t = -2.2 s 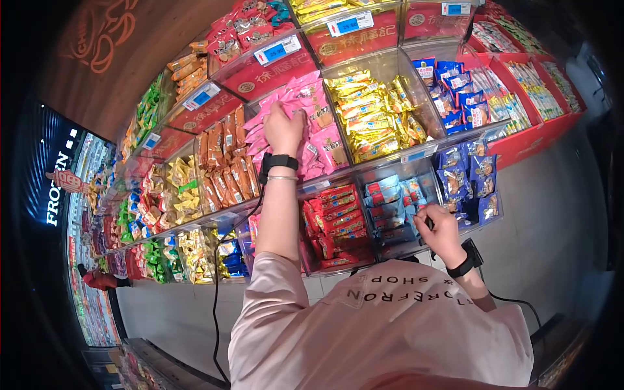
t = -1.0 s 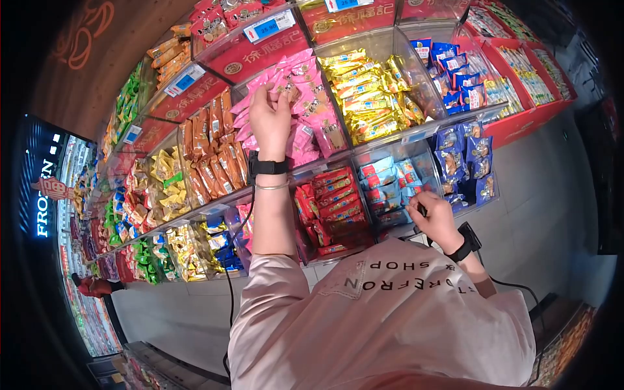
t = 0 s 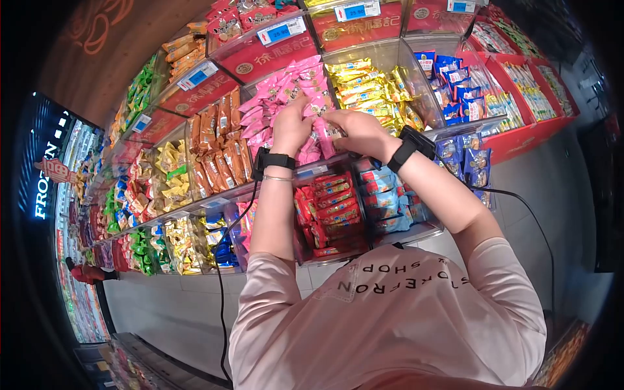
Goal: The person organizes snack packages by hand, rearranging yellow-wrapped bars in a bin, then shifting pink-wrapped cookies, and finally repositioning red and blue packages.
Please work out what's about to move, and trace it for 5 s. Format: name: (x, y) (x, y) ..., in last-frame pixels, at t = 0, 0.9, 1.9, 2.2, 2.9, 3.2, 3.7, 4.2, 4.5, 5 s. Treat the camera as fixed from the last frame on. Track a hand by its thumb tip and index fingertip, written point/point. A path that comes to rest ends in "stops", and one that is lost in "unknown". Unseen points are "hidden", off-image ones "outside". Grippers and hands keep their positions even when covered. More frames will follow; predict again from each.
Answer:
pink cookie packet: hidden (301, 141) (303, 134) (327, 130) (323, 127) (324, 122) stops
left hand: (311, 116)/(306, 99) (308, 103)/(309, 90) (307, 141)/(299, 127) (329, 137)/(319, 124) (329, 133)/(309, 123) (285, 98)/(273, 98) (283, 81)/(283, 78) (279, 85)/(278, 81) (281, 87)/(278, 80) (284, 118)/(281, 104)
right hand: (338, 140)/(326, 117) (319, 109)/(320, 99) (314, 112)/(315, 91) (325, 115)/(321, 102) (326, 112)/(323, 103) (329, 114)/(329, 105) (339, 123)/(341, 115) (343, 130)/(344, 123) (348, 136)/(349, 128) (394, 125)/(395, 125)

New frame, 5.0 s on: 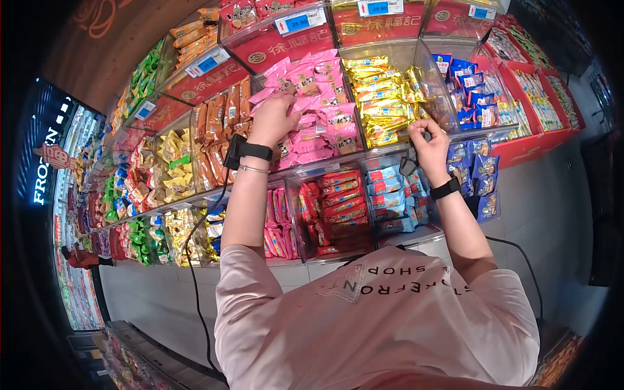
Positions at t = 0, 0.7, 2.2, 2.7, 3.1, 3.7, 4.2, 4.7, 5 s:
pink cookie packet: (284, 86) (297, 86) (288, 106) (308, 119) (310, 119) (308, 114) (311, 113) (307, 119) (306, 118)
left hand: (297, 112)/(295, 96) (283, 73)/(285, 68) (281, 110)/(281, 95) (293, 108)/(292, 102) (300, 111)/(290, 106) (308, 114)/(284, 90) (316, 110)/(289, 88) (251, 122)/(243, 115) (261, 122)/(256, 117)
right hand: (410, 127)/(412, 127) (409, 130)/(411, 130) (407, 132)/(410, 133) (347, 127)/(347, 120) (295, 88)/(294, 87) (306, 76)/(307, 73) (314, 108)/(306, 99) (324, 118)/(314, 106) (324, 119)/(315, 108)

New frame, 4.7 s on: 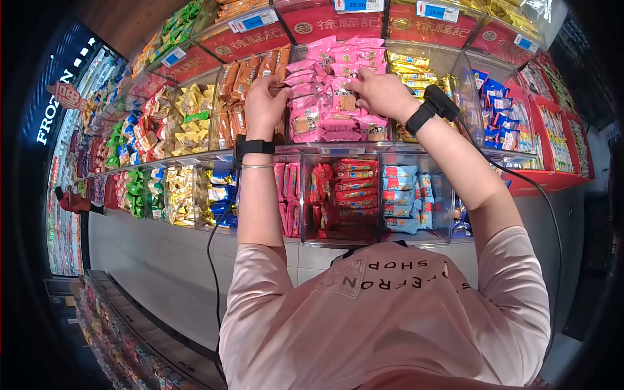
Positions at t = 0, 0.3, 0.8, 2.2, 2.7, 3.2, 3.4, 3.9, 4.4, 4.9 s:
left hand: (286, 89)/(279, 81) (294, 91)/(291, 85) (328, 85)/(333, 78) (301, 64)/(300, 58) (295, 49)/(297, 46) (328, 54)/(313, 42) (322, 52)/(310, 41) (316, 52)/(309, 42) (297, 95)/(298, 83) (292, 78)/(294, 72)
right hand: (360, 101)/(353, 88) (360, 102)/(353, 90) (360, 101)/(353, 88) (356, 105)/(360, 101) stops

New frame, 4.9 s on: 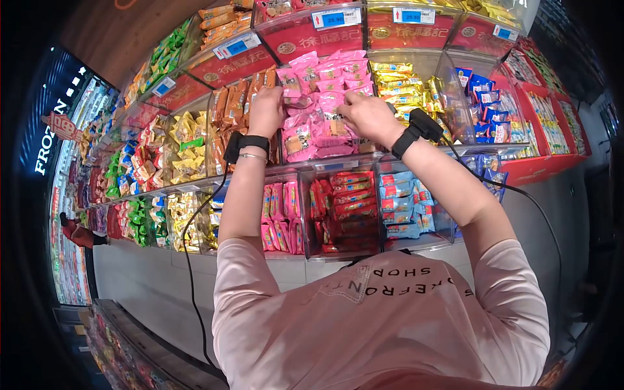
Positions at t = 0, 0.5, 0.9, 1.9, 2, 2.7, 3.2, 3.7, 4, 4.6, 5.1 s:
pink cookie packet: (290, 83) (306, 97) (307, 99) (307, 106) (309, 107) (313, 111) (309, 115) stops
left hand: (280, 99)/(281, 93) (298, 79)/(290, 73) (307, 83)/(286, 82) (292, 97)/(289, 94) (293, 93)/(288, 92) (312, 104)/(301, 87) (293, 125)/(285, 111) (301, 124)/(294, 109) (309, 117)/(296, 106) (315, 113)/(293, 86) (315, 114)/(294, 89)

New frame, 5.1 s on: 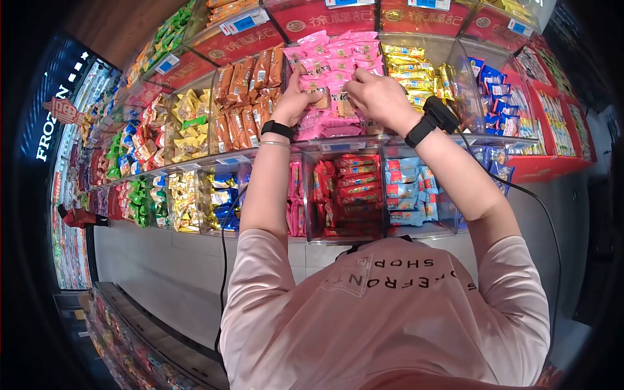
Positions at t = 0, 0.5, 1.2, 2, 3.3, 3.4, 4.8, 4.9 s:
pink cookie packet: hidden hidden (294, 60) (287, 74) (313, 101) stops
left hand: (323, 93)/(302, 68) (330, 91)/(300, 63) (288, 58)/(284, 44) (279, 62)/(272, 58) (324, 106)/(291, 80) (322, 105)/(288, 82) (314, 107)/(283, 91) (304, 110)/(276, 95)
right hand: (354, 94)/(356, 92) (360, 104)/(359, 99) (336, 111)/(330, 92) (339, 114)/(334, 104) (391, 177)/(390, 168) (394, 178)/(393, 168) (381, 190)/(381, 182) (378, 192)/(378, 184)

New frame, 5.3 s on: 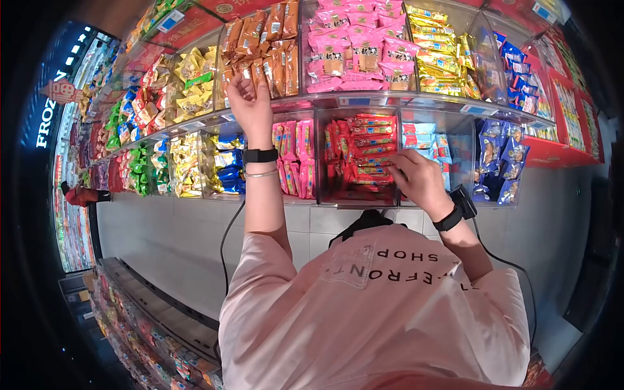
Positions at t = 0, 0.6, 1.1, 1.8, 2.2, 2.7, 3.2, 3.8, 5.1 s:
left hand: (263, 81)/(243, 75) (269, 38)/(255, 34) (291, 25)/(272, 20) (279, 26)/(270, 28) (280, 27)/(270, 29) (280, 35)/(271, 30) (284, 28)/(275, 16) (269, 35)/(253, 27) (276, 27)/(263, 20)
right hand: (394, 168)/(395, 160) (381, 168)/(382, 161) (356, 175)/(361, 168) (361, 169)/(366, 163) (369, 169)/(375, 163) (366, 169)/(370, 162) (364, 173)/(368, 164) (363, 174)/(368, 166) (362, 176)/(366, 170)

